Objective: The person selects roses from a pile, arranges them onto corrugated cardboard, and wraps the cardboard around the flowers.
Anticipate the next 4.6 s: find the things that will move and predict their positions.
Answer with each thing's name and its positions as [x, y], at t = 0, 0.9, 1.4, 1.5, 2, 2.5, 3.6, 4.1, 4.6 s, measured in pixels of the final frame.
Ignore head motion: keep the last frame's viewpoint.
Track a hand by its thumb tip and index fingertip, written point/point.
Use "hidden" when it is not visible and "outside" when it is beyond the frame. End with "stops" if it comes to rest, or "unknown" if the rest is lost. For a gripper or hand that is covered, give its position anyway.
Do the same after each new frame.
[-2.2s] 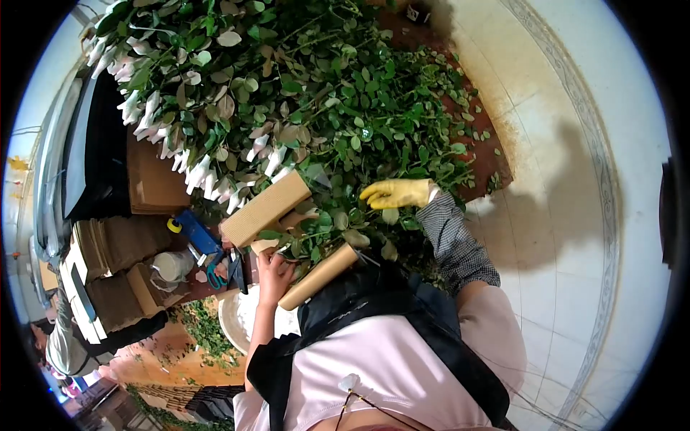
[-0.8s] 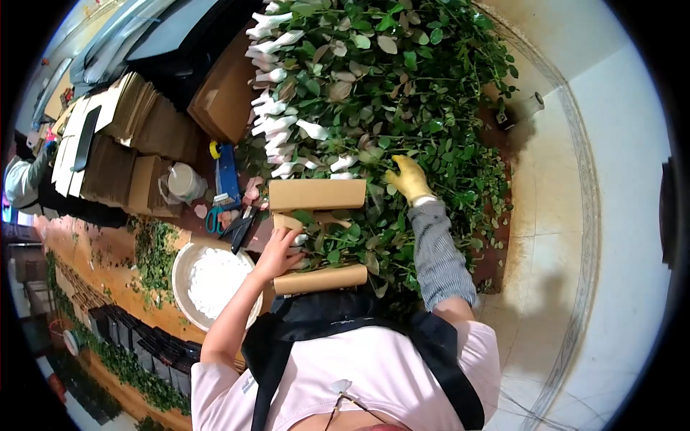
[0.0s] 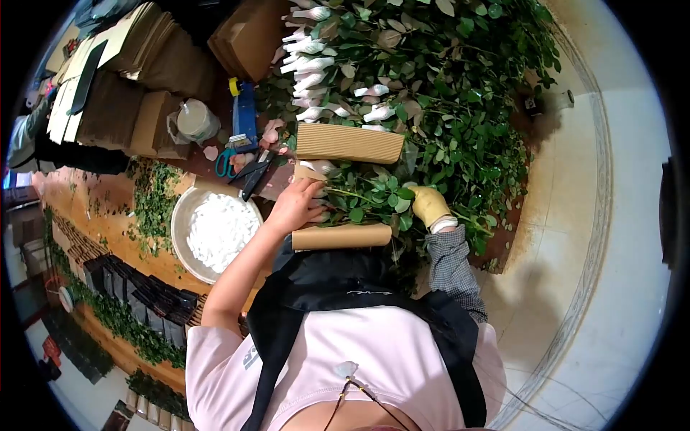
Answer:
long-stemmed pink rose: hidden hidden [456, 109] [463, 101] [484, 109] [451, 149] [393, 194] [393, 194] hidden
long-stemmed pink rose: hidden hidden hidden hidden hidden hidden [448, 140] [496, 126] [395, 209]
left hand: [318, 209]/[320, 185] [320, 209]/[324, 185] [316, 206]/[322, 179] [318, 207]/[324, 181] [320, 208]/[327, 186] [321, 207]/[322, 184] [320, 207]/[326, 167] [314, 207]/[318, 170] [318, 206]/[327, 173]
right hand: [412, 201]/[404, 192] [396, 210]/[392, 197] [455, 112]/[458, 107] [465, 106]/[472, 99] [497, 114]/[497, 103] [484, 156]/[473, 143] [443, 169]/[453, 152] [510, 140]/[517, 129] [404, 204]/[408, 189]

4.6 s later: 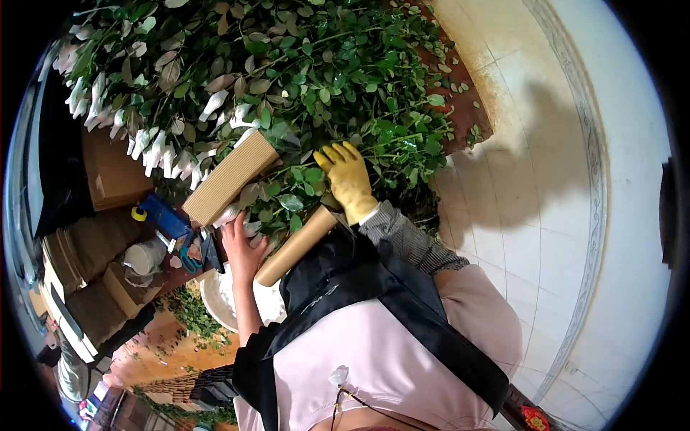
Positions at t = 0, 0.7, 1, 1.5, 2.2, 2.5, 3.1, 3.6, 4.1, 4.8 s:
white foam bud sleeve: hidden [268, 245] [221, 272] [244, 255] hidden hidden hidden hidden hidden hidden
white foam bud sleeve: hidden [252, 241] [252, 241] [255, 240] [249, 240] [236, 247] hidden hidden hidden hidden
white foam bud sleeve: hidden [246, 229] [246, 229] [246, 229] [246, 229] [246, 229] [233, 233] hidden hidden hidden
white foam bud sleeve: hidden [234, 223] [234, 223] [234, 223] [234, 223] [234, 223] [240, 217] [268, 246] [263, 218] hidden
white foam bud sleeve: hidden [225, 215] [225, 215] [225, 215] [225, 215] [225, 215] [225, 215] [226, 217] [219, 266] hidden
left hand: [262, 238]/[241, 211] [258, 254]/[258, 260] [217, 266]/[225, 269] [248, 246]/[250, 250] [250, 244]/[247, 245] [236, 235]/[243, 242] [230, 226]/[230, 229] [234, 219]/[241, 221] [226, 254]/[232, 253] [215, 286]/[214, 287]
right hand: [327, 169]/[317, 155] [271, 246]/[269, 238] [276, 240]/[277, 233] [277, 228]/[281, 220] [263, 233]/[246, 228] [266, 215]/[271, 209] [263, 195]/[267, 190] [251, 198]/[255, 190] [254, 199]/[255, 191] [257, 238]/[255, 230]

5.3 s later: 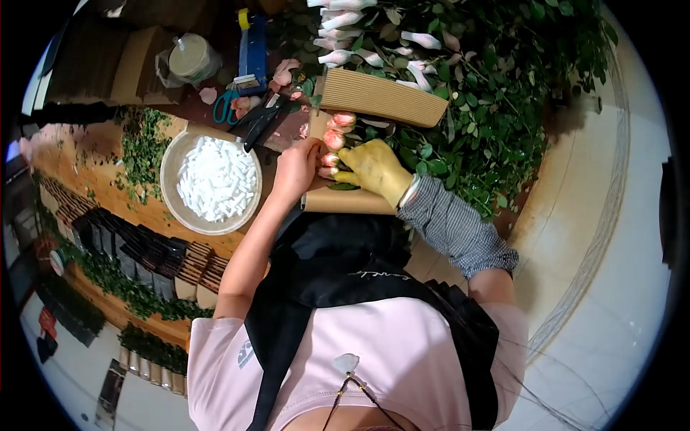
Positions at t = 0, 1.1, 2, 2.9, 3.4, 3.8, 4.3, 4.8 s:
creased corrugated cardboard sheet: hidden hidden hidden hidden hidden [371, 161] [358, 168] [350, 173]
left hand: [317, 147]/[319, 145] [331, 176]/[330, 164] [360, 174]/[350, 150] [351, 160]/[344, 151] [342, 145]/[336, 139] [302, 124]/[319, 133] [140, 69]/[123, 72] [157, 101]/[122, 82]
right hand: [337, 176]/[350, 161] [346, 156]/[352, 145] [356, 148]/[354, 136] [354, 132]/[346, 118] [384, 229]/[385, 215] [373, 184]/[368, 139] [357, 157]/[354, 123] [352, 151]/[346, 127]

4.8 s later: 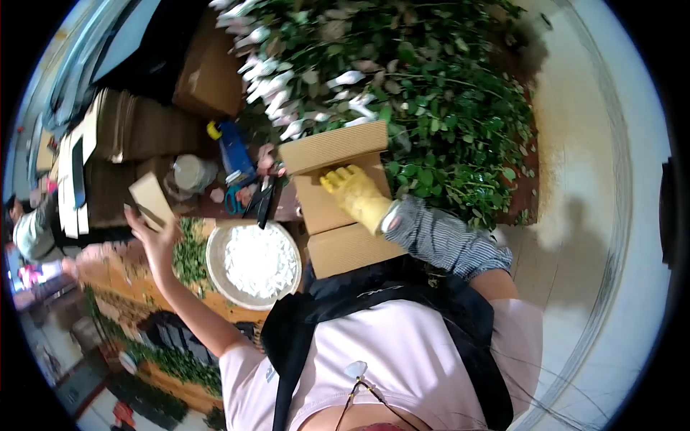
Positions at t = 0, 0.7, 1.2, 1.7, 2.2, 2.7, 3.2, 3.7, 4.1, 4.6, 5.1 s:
creased corrugated cardboard sheet: [347, 215] [348, 215] [350, 183] stops
small cardboard strip: [152, 201] [320, 207] [327, 197] [320, 186] stops
long-stemmed pink rose: hidden [446, 91] [446, 91] [429, 197] [417, 209] [419, 206] [421, 203] [422, 202] hidden hidden hidden
long-stemmed pink rose: hidden hidden hidden hidden hidden hidden [390, 23] [421, 46] [421, 190] stops
left hand: [174, 213]/[145, 205] [319, 201]/[309, 208] [349, 239]/[326, 205] [322, 211]/[326, 211] [337, 233]/[329, 224] [336, 229]/[331, 220] [339, 227]/[333, 214] [339, 226]/[331, 213] [332, 229]/[325, 220] [325, 223]/[335, 213] [322, 223]/[331, 206]
right hand: [337, 198]/[324, 181] [332, 193]/[327, 183] [438, 81]/[439, 60] [445, 193]/[443, 197] [437, 129]/[433, 110] [448, 78]/[445, 75] [381, 31]/[374, 19] [438, 65]/[430, 53] [435, 188]/[431, 188] [439, 177]/[434, 163] [437, 79]/[444, 63]

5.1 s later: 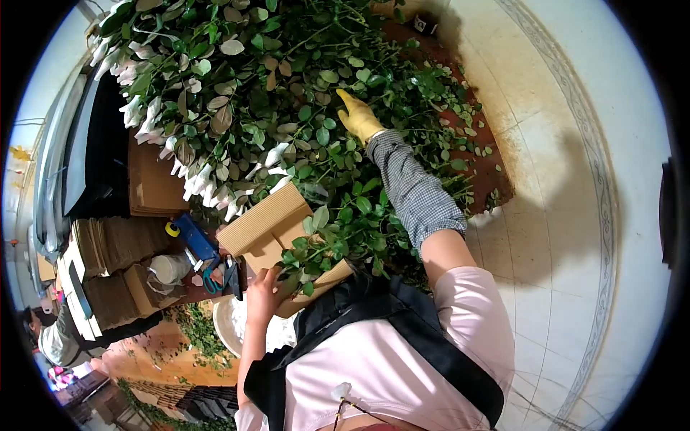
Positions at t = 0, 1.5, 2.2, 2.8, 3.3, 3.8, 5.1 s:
long-stemmed pink rose: hidden [341, 95] [354, 221] stops
long-stemmed pink rose: hidden hidden hidden [355, 136] [384, 94] [370, 100] [370, 100]
right hand: [340, 110]/[343, 89] [358, 96]/[353, 94] [381, 211]/[378, 213] [369, 182]/[361, 165] [415, 95]/[409, 83] [346, 150]/[340, 144] [380, 139]/[350, 134]

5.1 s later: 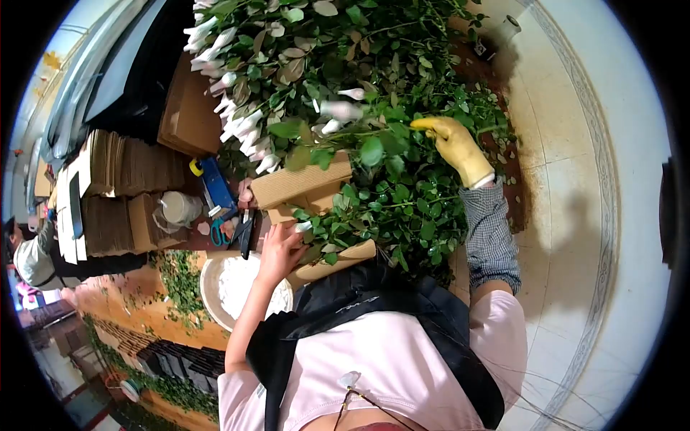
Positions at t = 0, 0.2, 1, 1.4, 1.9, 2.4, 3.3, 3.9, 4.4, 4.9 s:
long-stemmed pink rose: [429, 95] [429, 95] [429, 95] [429, 95] [429, 95] [429, 95] [443, 101] [448, 148] [461, 138] [461, 138]
long-stemmed pink rose: [415, 127] [424, 116] [518, 264] hidden hidden hidden hidden hidden hidden hidden
right hand: [439, 137]/[416, 123] [437, 133]/[426, 116] [514, 256]/[522, 252] [428, 133]/[429, 123] [406, 131]/[406, 125] [414, 146]/[413, 141] [419, 114]/[417, 99] [413, 164]/[415, 162] [398, 119]/[394, 108] [394, 144]/[389, 140]

